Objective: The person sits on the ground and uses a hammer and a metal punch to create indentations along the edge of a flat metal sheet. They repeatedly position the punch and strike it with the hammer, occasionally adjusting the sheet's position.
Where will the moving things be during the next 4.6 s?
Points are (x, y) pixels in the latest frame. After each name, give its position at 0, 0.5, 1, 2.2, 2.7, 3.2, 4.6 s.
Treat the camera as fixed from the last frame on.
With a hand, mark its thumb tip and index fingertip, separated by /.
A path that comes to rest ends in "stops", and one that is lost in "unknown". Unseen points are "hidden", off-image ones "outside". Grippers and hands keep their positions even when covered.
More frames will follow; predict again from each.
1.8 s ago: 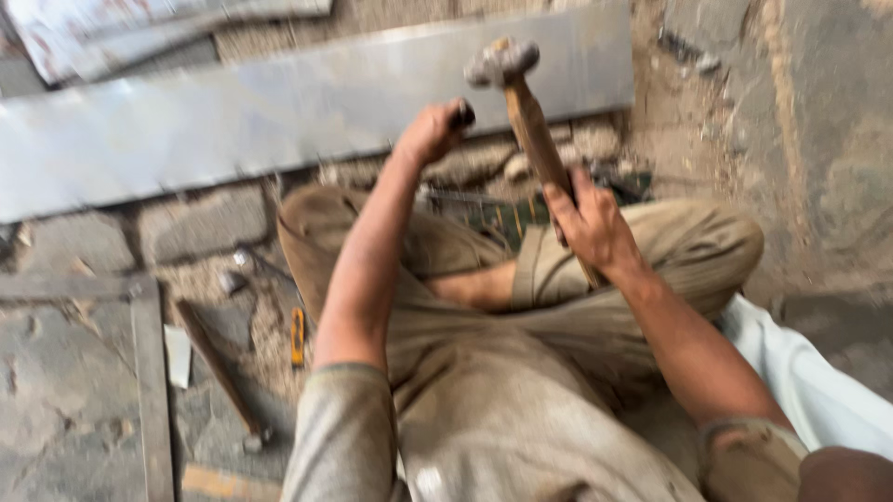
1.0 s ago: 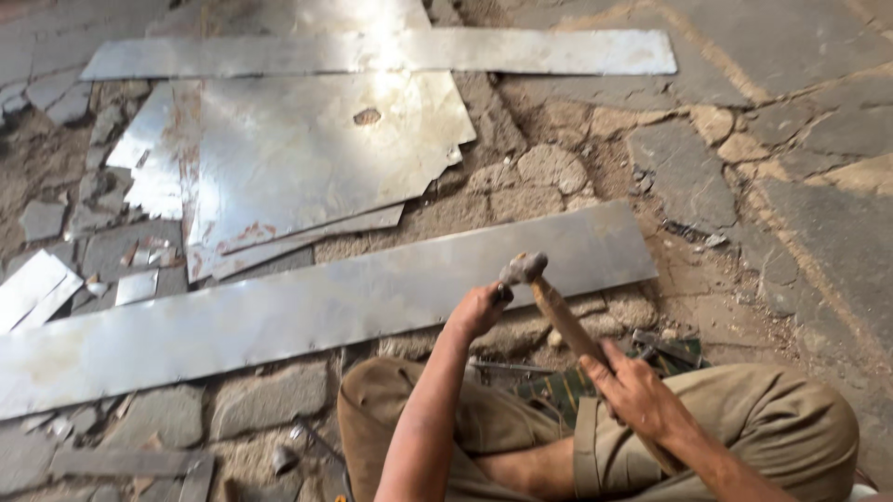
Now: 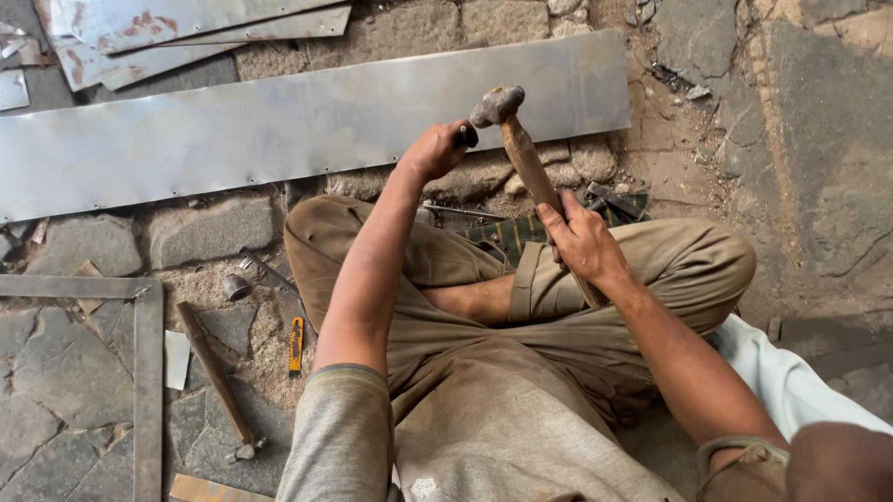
ball-peen hammer with light wooden handle: (534, 179) (544, 176) (543, 178) (512, 174) (514, 169) (516, 169) (530, 169)
thin metal punch: (466, 135) (468, 150) (461, 151) (453, 142) (454, 142) (450, 138) (438, 134)
left hand: (466, 148)/(470, 139) (467, 152)/(471, 146) (461, 165)/(463, 151) (452, 152)/(461, 138) (456, 152)/(457, 141) (460, 147)/(460, 138) (447, 136)/(448, 133)
right hand: (545, 209)/(550, 219) (551, 212)/(544, 206) (555, 222)/(554, 216) (524, 198)/(529, 204) (524, 188)/(527, 198) (526, 190)/(534, 204) (539, 183)/(538, 202)

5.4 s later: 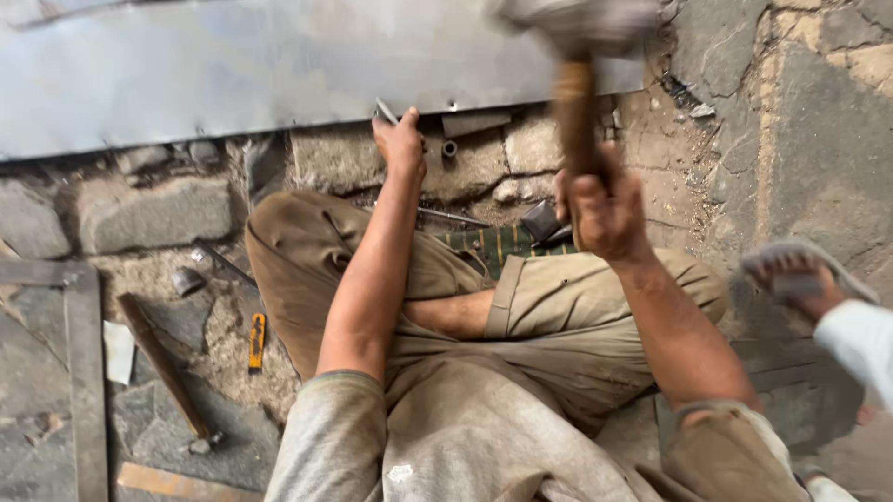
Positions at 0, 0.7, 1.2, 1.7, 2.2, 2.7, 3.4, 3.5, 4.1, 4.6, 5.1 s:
ball-peen hammer with light wooden handle: (578, 119) (514, 145) (524, 261) (507, 272) (507, 272) (507, 272) (529, 269) (533, 244) (731, 239) (516, 182) (539, 177)
long metal strip with punched edge: (321, 63) (327, 62) (306, 76) (312, 81) (311, 87) (306, 89) (310, 100) (310, 100) (310, 100) (310, 100) (298, 97)
thin metal punch: (389, 116) (394, 125) (316, 143) (312, 148) (319, 150) (319, 150) (419, 126) (423, 121) (457, 125) (448, 132) (385, 163)
left hand: (414, 117)/(392, 120) (415, 117)/(398, 124) (336, 129)/(333, 137) (328, 141)/(330, 148) (332, 142)/(335, 147) (336, 148)/(339, 153) (425, 112)/(415, 108) (428, 115)/(415, 106) (459, 134)/(455, 126) (453, 137)/(450, 132) (407, 144)/(406, 153)
right hand: (585, 194)/(566, 175) (522, 161)/(529, 177) (517, 227)/(515, 249) (543, 130)/(540, 133) (542, 135)/(539, 135) (539, 133)/(538, 135) (513, 266)/(520, 251) (532, 267)/(539, 237) (618, 233)/(610, 199) (523, 226)/(537, 225) (545, 220)/(544, 226)

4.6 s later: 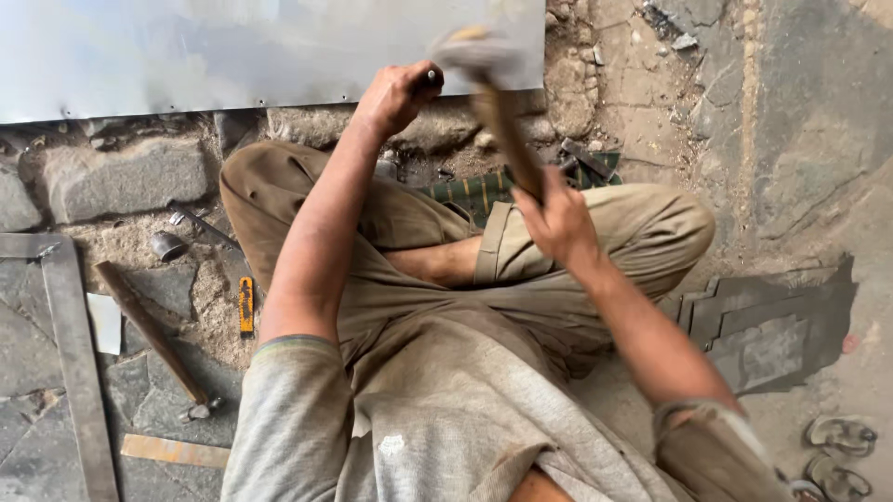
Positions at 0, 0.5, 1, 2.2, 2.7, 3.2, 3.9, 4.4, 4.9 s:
ball-peen hammer with light wooden handle: (509, 137) (536, 130) (727, 116) (530, 220) (530, 220) (530, 220) (530, 220) (530, 220) (542, 223)
long metal strip with punched edge: (272, 52) (252, 39) (232, 11) (190, 62) (163, 73) (182, 48) (250, 64) (240, 58) (236, 70)
thin metal punch: (431, 77) (362, 114) (361, 58) (323, 120) (285, 150) (249, 127) (286, 116) (290, 114) (409, 89)
left hand: (438, 83)/(433, 77) (386, 92)/(385, 102) (388, 50)/(357, 57) (341, 96)/(337, 104) (248, 115)/(253, 124) (222, 116)/(242, 128) (298, 93)/(302, 108) (307, 101)/(298, 100) (406, 79)/(396, 78)
right hand: (518, 188)/(533, 185) (542, 181)/(540, 185) (582, 174)/(574, 141) (520, 56)/(504, 41) (471, 110)/(468, 110) (452, 107)/(446, 107) (467, 87)/(469, 86) (462, 87)/(465, 90) (522, 213)/(553, 210)

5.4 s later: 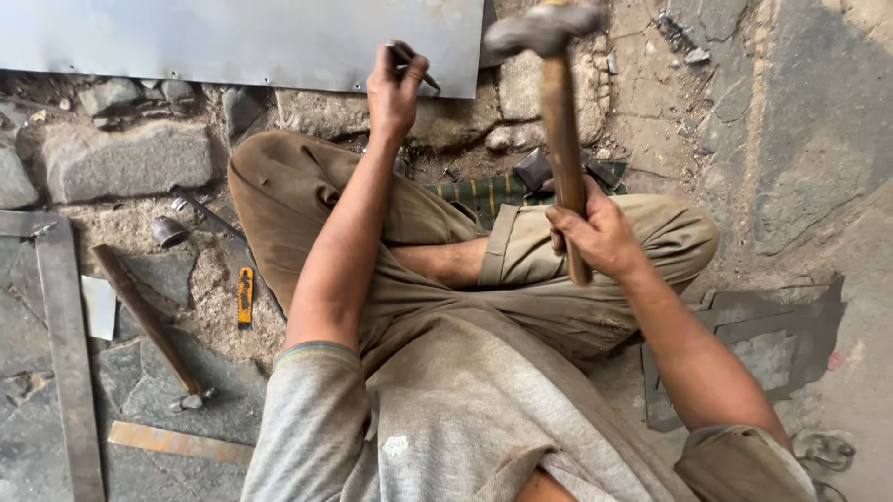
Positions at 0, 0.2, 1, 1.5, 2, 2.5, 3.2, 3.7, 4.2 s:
ball-peen hammer with light wooden handle: (564, 139) (552, 145) (512, 135) (545, 116) (523, 96) (533, 66) (573, 146) (559, 103) (559, 103)
long metal strip with punched edge: (244, 42) (244, 42) (244, 42) (226, 16) outside outside outside outside (71, 334)
thin metal punch: (419, 71) (440, 69) (435, 83) (376, 94) (391, 47) (386, 49) (366, 52) hidden hidden
left hand: (422, 59)/(413, 54) (448, 81)/(442, 72) (448, 83)/(447, 75) (405, 72)/(393, 80) (414, 34)/(386, 52) (411, 34)/(382, 55) (385, 31)/(375, 40) (167, 397)/(181, 363) outside
right hand: (551, 210)/(553, 194) (556, 197)/(559, 193) (533, 177)/(546, 180) (557, 159)/(549, 168) (530, 124)/(542, 122) (545, 111)/(546, 115) (573, 142)/(562, 180) (248, 39)/(259, 64) (123, 299)/(135, 291)

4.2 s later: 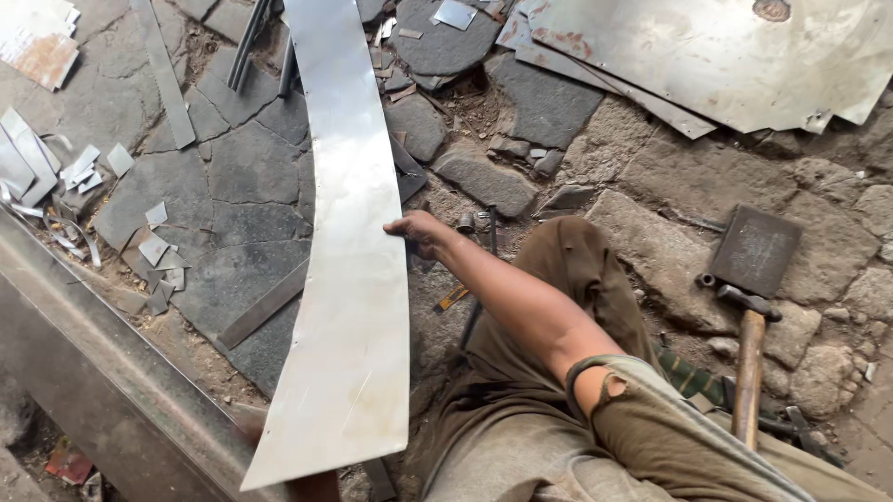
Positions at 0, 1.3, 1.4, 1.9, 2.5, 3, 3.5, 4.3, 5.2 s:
ball-peen hammer with light wooden handle: (749, 363) (749, 363) (749, 363) (736, 378) (719, 399) (821, 464) (844, 459) hidden outside
long metal strip with punched edge: (353, 216) (639, 198) (706, 179) (836, 241) (870, 294) (801, 277) (778, 260) (778, 260) (804, 271)
thin metal punch: hidden hidden hidden hidden (718, 208) (676, 193) (664, 241) (643, 325) (643, 325)
thick steel chisel: hidden hidden hidden hidden (839, 428) (839, 428) (839, 428) outside (765, 188)
left hand: (272, 407)/(297, 385) (472, 237)/(482, 228) (528, 217)/(534, 209) (655, 140)/(649, 127) (747, 225)/(731, 208) (706, 202)/(692, 194) (680, 270)/(688, 262) (814, 392)/(814, 379) (722, 167)/(709, 154)
right hand: (381, 224)/(382, 226) (653, 216)/(643, 206) (695, 232)/(686, 222) (867, 305)/(846, 293) (733, 396)/(722, 393) (821, 465)/(814, 453) (851, 459)/(844, 444) outside outside

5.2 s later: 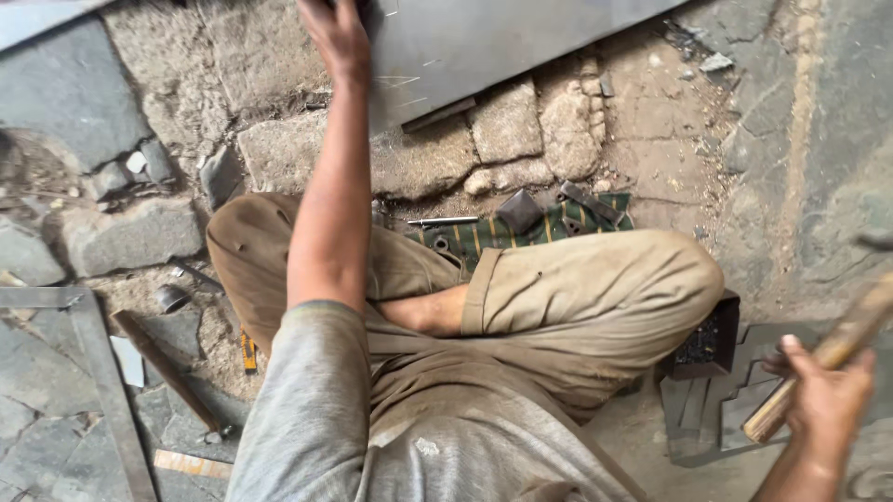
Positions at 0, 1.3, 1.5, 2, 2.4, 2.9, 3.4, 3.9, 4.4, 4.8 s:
ball-peen hammer with light wooden handle: (832, 349) (524, 77) (455, 50) (548, 123) (541, 106) (558, 73) (570, 114) (542, 109) (533, 84) (547, 109)
long metal strip with punched edge: (502, 42) (430, 34) (430, 34) (430, 34) (430, 34) (430, 34) (423, 21) stops
thick steel chisel: (370, 17) outside outside outside outside (348, 12) (338, 12) (328, 11) (362, 28) (340, 21)
left hand: outside outside outside (373, 2)/outside (379, 2)/outside (404, 13)/outside outside (384, 21)/(367, 4) (411, 30)/(393, 15) (392, 27)/(372, 4)
right hand: (785, 337)/(832, 335) (508, 129)/(513, 114) (469, 89)/(491, 86) (548, 153)/(542, 160) (541, 144)/(535, 152) (512, 135)/(516, 112) (566, 157)/(559, 157) (543, 154)/(539, 160) (500, 137)/(510, 106) (548, 143)/(543, 148)

